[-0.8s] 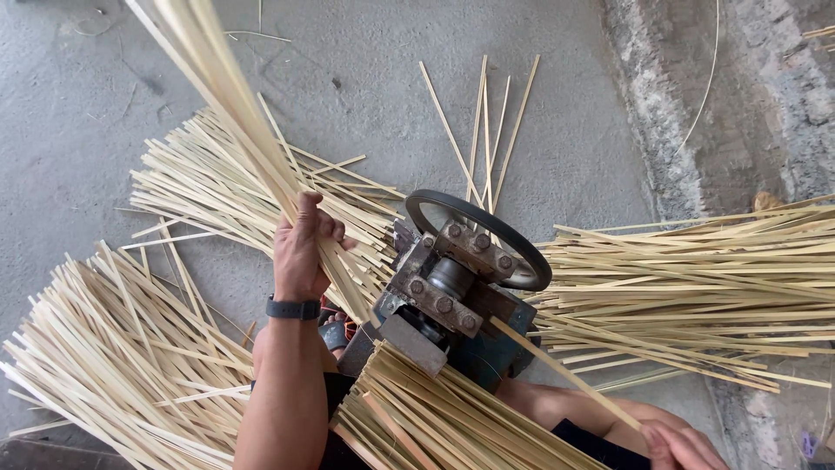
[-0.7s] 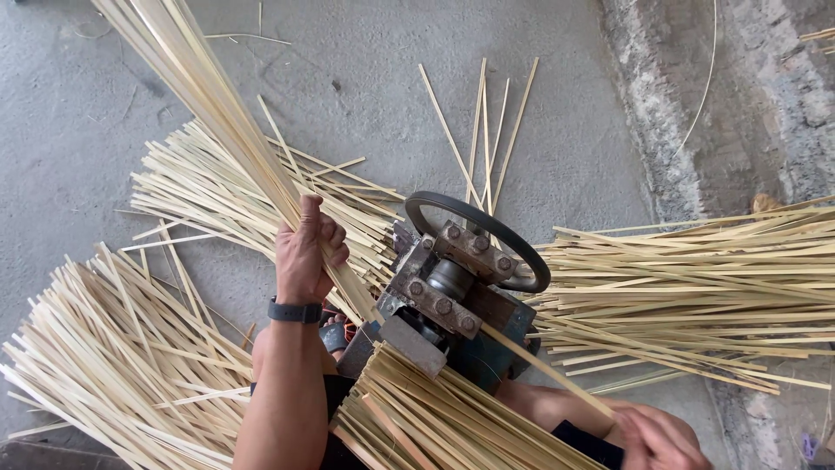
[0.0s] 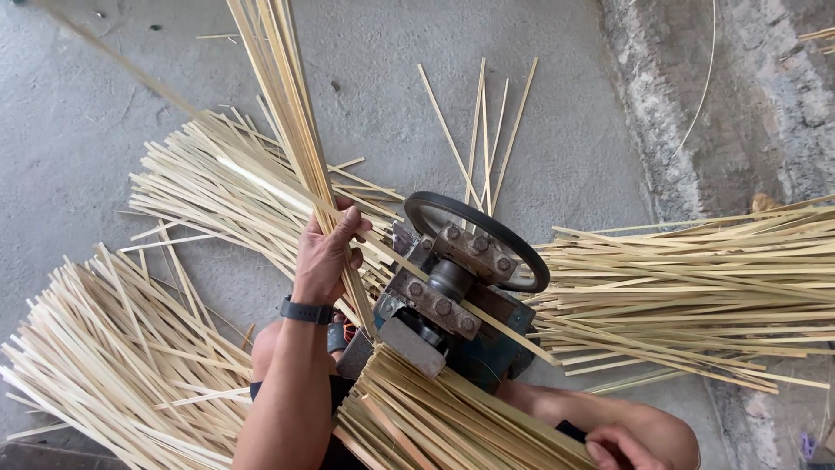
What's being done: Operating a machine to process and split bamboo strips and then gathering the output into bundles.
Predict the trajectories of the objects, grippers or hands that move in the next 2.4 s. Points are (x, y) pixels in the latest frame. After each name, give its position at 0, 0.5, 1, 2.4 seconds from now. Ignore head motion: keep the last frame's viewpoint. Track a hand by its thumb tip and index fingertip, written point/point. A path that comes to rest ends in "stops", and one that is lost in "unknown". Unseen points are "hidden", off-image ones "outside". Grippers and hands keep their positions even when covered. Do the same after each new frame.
bundle of split bamboo strips: (304, 157) (231, 161) (308, 156) (287, 153)
left hand: (349, 210)/(350, 203) (285, 199)/(295, 204) (362, 217)/(347, 199) (342, 207)/(335, 197)
right hand: (590, 439)/(592, 440) (592, 388)/(597, 390) (547, 380)/(557, 356) (565, 410)/(572, 387)

